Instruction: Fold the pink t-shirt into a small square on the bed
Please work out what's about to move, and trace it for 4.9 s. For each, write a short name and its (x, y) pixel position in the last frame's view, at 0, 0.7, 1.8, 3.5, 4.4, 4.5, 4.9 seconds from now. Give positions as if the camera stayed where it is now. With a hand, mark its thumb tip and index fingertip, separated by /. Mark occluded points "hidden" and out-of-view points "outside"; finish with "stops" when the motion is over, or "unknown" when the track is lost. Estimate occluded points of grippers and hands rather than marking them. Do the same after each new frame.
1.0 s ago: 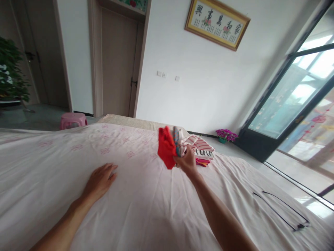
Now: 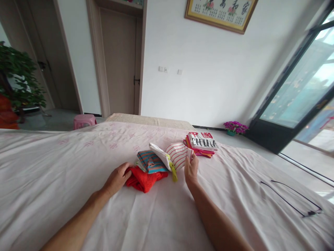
red garment: (144, 179) (135, 171) (137, 161) hidden (72, 152) stops
white garment with yellow trim: (162, 156) (162, 156) hidden (157, 163) (141, 169) (139, 176) (106, 167)
teal and orange striped garment: (152, 162) (161, 156) hidden (144, 172) stops
white shirt with red stripes: (168, 155) (191, 156) stops
left hand: (130, 171)/(134, 169) (126, 150)/(122, 156) (91, 133)/(90, 136) unknown

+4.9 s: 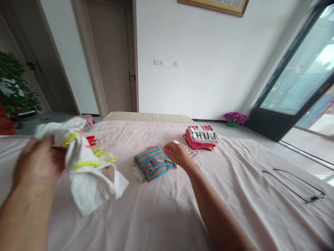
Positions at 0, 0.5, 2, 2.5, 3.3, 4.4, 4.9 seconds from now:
white garment with yellow trim: (101, 171) (62, 162) stops
teal and orange striped garment: (153, 162) (152, 162) (145, 184) (85, 182) (12, 179) stops
white printed garment with coral trim: (137, 173) (137, 173) (137, 173) (137, 173) (149, 153) (137, 161) (104, 157)
white shirt with red stripes: (189, 152) (189, 152) (189, 152) (189, 152) (189, 152) (189, 152) (178, 151)
right hand: (166, 151)/(164, 150) (167, 157)/(166, 159) (157, 148)/(157, 146) (161, 153)/(159, 149) (160, 149)/(157, 151) (170, 141)/(173, 136) (173, 158)/(175, 148)

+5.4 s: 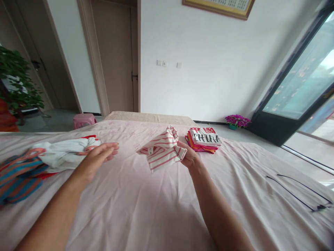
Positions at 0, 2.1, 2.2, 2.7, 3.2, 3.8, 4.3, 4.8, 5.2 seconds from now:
white shirt with red stripes: (164, 149) (138, 169) (138, 168) (147, 183) (95, 164) (55, 149) stops
white CHINA print t-shirt: (205, 136) (205, 136) (205, 136) (205, 136) (205, 136) (205, 136) (206, 135) (203, 131) (148, 163)
left hand: (115, 146)/(116, 145) (114, 142)/(124, 137) (112, 141)/(121, 136) (146, 171)/(150, 163) unknown
right hand: (173, 145)/(169, 144) (159, 158)/(154, 160) (159, 157)/(154, 158) (157, 149)/(155, 150) (158, 155)/(155, 151) (174, 153)/(172, 145) (192, 144)/(198, 135) (201, 133)/(203, 134) (158, 168)/(155, 165)

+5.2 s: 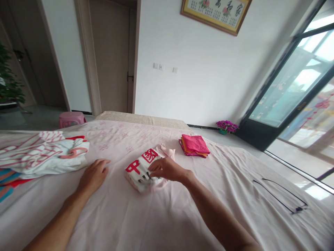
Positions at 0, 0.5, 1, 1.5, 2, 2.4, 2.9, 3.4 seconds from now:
white CHINA print t-shirt: (142, 169) (144, 173) (142, 172) (152, 164) (133, 185) (132, 195) (136, 200) (132, 196)
pale pink t-shirt with black print: (163, 164) (168, 155) stops
left hand: (106, 167)/(110, 161) (106, 167)/(111, 162) (107, 167)/(111, 162) (133, 169)/(136, 161) (130, 164)/(133, 164) (127, 166)/(128, 160) (130, 165)/(134, 161) (124, 169)/(126, 165)
right hand: (151, 173)/(149, 169) (155, 189)/(143, 172) (158, 163)/(149, 161) (160, 150)/(158, 150) (167, 148)/(164, 144) (142, 175)/(140, 166) (153, 164)/(153, 167) (141, 180)/(136, 167)

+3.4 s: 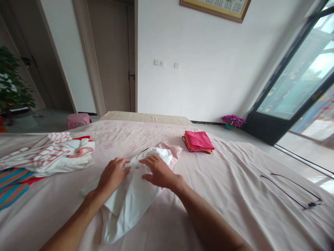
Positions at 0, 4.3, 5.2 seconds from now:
white CHINA print t-shirt: (133, 192) (87, 153) (87, 153)
pale pink t-shirt with black print: (172, 151) (140, 181) (138, 173)
left hand: (128, 167)/(129, 162) (134, 169)/(135, 166) (113, 158)/(110, 149)
right hand: (144, 177)/(139, 164) (156, 161)/(152, 156) (174, 154)/(172, 150)

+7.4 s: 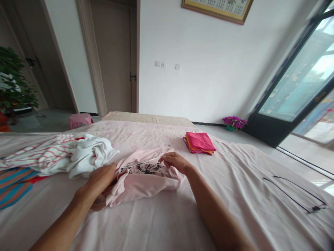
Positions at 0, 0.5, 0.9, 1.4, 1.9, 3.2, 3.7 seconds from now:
pale pink t-shirt with black print: (144, 178) (107, 171) (78, 165) (75, 164) stops
folded hot pink and orange garments: (200, 142) (200, 142) (200, 142) (200, 142) (202, 141) (159, 165) (159, 165)
right hand: (163, 158)/(161, 163) (174, 151)/(173, 151) (172, 156)/(169, 155) (189, 153)/(191, 142) (193, 148)/(196, 139) (173, 157)/(170, 159) (172, 161)/(171, 159)

